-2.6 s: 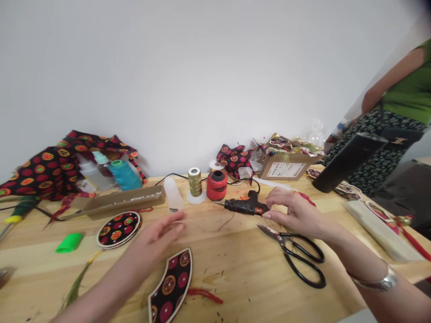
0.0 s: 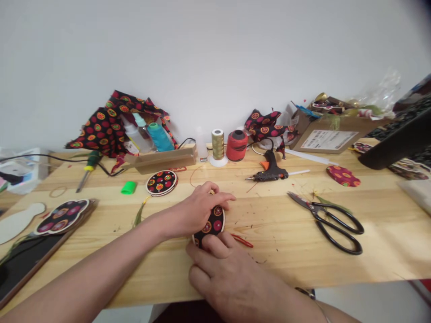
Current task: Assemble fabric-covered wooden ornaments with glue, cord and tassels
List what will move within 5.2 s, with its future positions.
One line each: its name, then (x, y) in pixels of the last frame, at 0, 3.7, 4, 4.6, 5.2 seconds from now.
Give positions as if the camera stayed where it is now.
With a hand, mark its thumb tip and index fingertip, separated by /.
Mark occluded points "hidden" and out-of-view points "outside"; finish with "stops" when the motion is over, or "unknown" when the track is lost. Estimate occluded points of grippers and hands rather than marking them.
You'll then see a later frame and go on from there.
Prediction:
fan-shaped fabric-covered wooden ornament: (211, 223) (231, 212) stops
green tassel with yellow cord: hidden (254, 244) (247, 245) (243, 244) (248, 239)
left hand: (206, 208)/(233, 200) (210, 239)/(211, 229) (242, 231)/(241, 230) (243, 228)/(245, 237) (250, 235)/(252, 248)
right hand: (198, 284)/(198, 277) (251, 232)/(251, 240) (248, 231)/(237, 235) (246, 230)/(243, 229) (245, 224)/(254, 233)

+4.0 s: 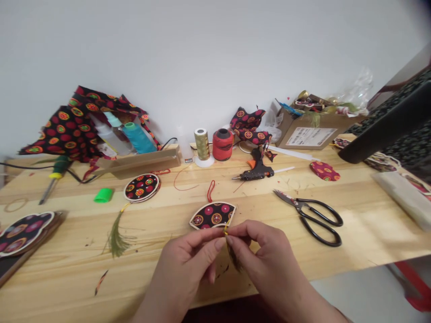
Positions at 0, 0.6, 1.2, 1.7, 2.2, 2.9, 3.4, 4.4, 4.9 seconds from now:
green tassel with yellow cord: (231, 249) (226, 250) (230, 245) (231, 258) (226, 259) (228, 260) (228, 267) (230, 265) (232, 271)
left hand: (225, 236)/(226, 233) (225, 233)/(229, 242) (233, 240)/(236, 252) (232, 243)/(232, 261) (225, 239)/(224, 257) (226, 246)/(225, 270) (227, 244)/(226, 270) (232, 248)/(230, 267) (235, 250)/(223, 284)
right hand: (232, 235)/(221, 241) (229, 235)/(226, 234) (228, 229)/(237, 237) (229, 229)/(238, 240) (227, 249)/(233, 240) (230, 229)/(234, 246) (223, 242)/(230, 246) (232, 233)/(239, 241) (229, 256)/(234, 256)

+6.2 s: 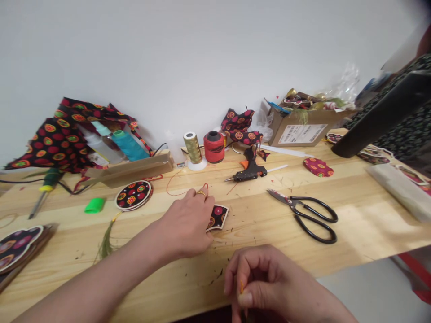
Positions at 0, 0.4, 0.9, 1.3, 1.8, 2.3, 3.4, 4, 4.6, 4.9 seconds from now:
fan-shaped fabric-covered wooden ornament: (211, 215) (211, 218) (198, 200) (190, 197) (189, 195) (192, 196) (196, 198) stops
green tassel with yellow cord: (242, 298) (244, 297) (241, 267) (216, 192) (204, 193) stops
left hand: (204, 231)/(210, 209) (206, 230)/(209, 215) (205, 199)/(209, 187) (195, 191)/(202, 189) (197, 191)/(200, 187) (199, 192)/(202, 187) (197, 189)/(203, 194) (198, 190)/(202, 194) (201, 191)/(204, 196) (202, 192)/(205, 194)
right hand: (239, 306)/(247, 295) (240, 303)/(248, 293) (238, 248)/(245, 249) (208, 196)/(218, 199) (208, 197)/(210, 200) (209, 191)/(206, 198) (210, 190)/(206, 196) (209, 192)/(205, 196) (209, 194)/(204, 196) (208, 196)/(202, 195)

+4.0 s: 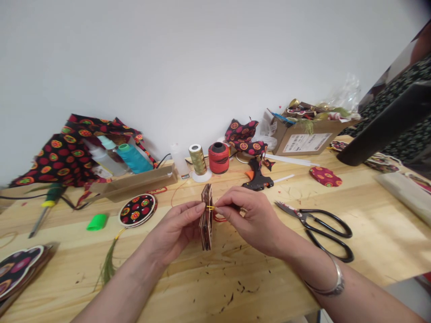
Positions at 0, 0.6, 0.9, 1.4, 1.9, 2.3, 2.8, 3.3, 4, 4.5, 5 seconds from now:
fan-shaped fabric-covered wooden ornament: (207, 217) (208, 218) (209, 218) (211, 218) (212, 217) (212, 215) (208, 215) (204, 216) (205, 218) (196, 211) (196, 212)
green tassel with yellow cord: (212, 208) (211, 210) (211, 209) (212, 210) (211, 210) (212, 209) (212, 213) (212, 215) (212, 217) (209, 212) (205, 211)
left hand: (207, 207)/(210, 210) (211, 208)/(212, 212) (211, 209)/(214, 210) (214, 209)/(214, 205) (214, 208)/(214, 205) (213, 205)/(213, 203) (214, 210)/(210, 202) (212, 214)/(210, 208) (213, 219)/(210, 209) (206, 215)/(205, 206) (200, 219)/(197, 211)
right hand: (219, 208)/(214, 214) (218, 210)/(214, 213) (217, 212)/(211, 212) (216, 213)/(213, 214) (217, 214)/(212, 215) (218, 211)/(213, 215) (218, 212)/(214, 219) (220, 211)/(213, 217) (218, 214)/(211, 216) (210, 229)/(210, 217) (215, 223)/(213, 220)

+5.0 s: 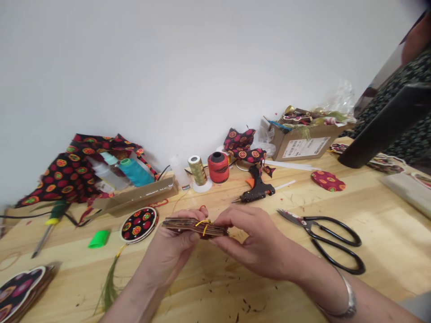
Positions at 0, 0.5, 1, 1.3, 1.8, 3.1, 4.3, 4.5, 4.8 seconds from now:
fan-shaped fabric-covered wooden ornament: (196, 227) (206, 219) (207, 223) (207, 224) (205, 225) (202, 232) (202, 233) (204, 233) (201, 242)
green tassel with yellow cord: (205, 225) (211, 218) (208, 222) (208, 223) (208, 224) (206, 230) (205, 232) (205, 232) (211, 240)
left hand: (200, 235)/(197, 226) (202, 223)/(196, 207) (202, 223)/(210, 217) (201, 224)/(210, 220) (210, 233)/(210, 209) (206, 237)/(214, 226) (205, 236)/(215, 224) (206, 236)/(217, 223) (214, 241)/(227, 238)
right hand: (215, 238)/(214, 235) (222, 222)/(222, 221) (220, 227)/(221, 227) (222, 225)/(218, 225) (221, 228)/(222, 228) (217, 233)/(218, 233) (214, 247)/(218, 224) (216, 246)/(217, 221) (223, 236)/(207, 234)

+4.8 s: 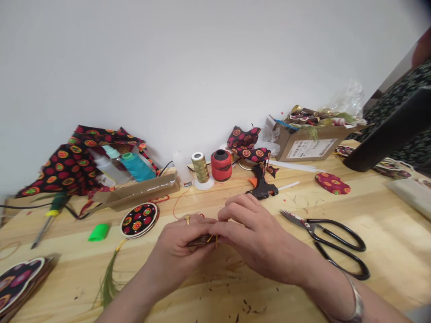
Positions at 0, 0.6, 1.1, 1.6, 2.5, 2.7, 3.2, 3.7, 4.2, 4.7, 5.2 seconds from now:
fan-shaped fabric-covered wooden ornament: (204, 240) (203, 241) (206, 242) (206, 241) (216, 238) (216, 239) (217, 241) (218, 245) (218, 243) (211, 233) (210, 230)
green tassel with yellow cord: (213, 239) (211, 240) (214, 242) (216, 237) (219, 224) (220, 223) (220, 226) (221, 227) (221, 226) (217, 219) (214, 219)
left hand: (217, 239)/(231, 237) (217, 240)/(227, 242) (225, 241)/(228, 251) (221, 243)/(233, 241) (225, 243)/(229, 231) (225, 241)/(228, 226) (224, 240)/(227, 233) (226, 241)/(228, 232) (224, 239)/(226, 231) (217, 227)/(215, 220) (214, 228)/(212, 220)
right hand: (226, 235)/(210, 233) (226, 234)/(213, 239) (222, 234)/(220, 242) (222, 233)/(221, 242) (224, 227)/(223, 232) (224, 226)/(223, 231) (222, 226)/(223, 230) (220, 227)/(224, 230) (221, 228)/(224, 230) (218, 223)/(220, 224) (222, 226)/(221, 227)

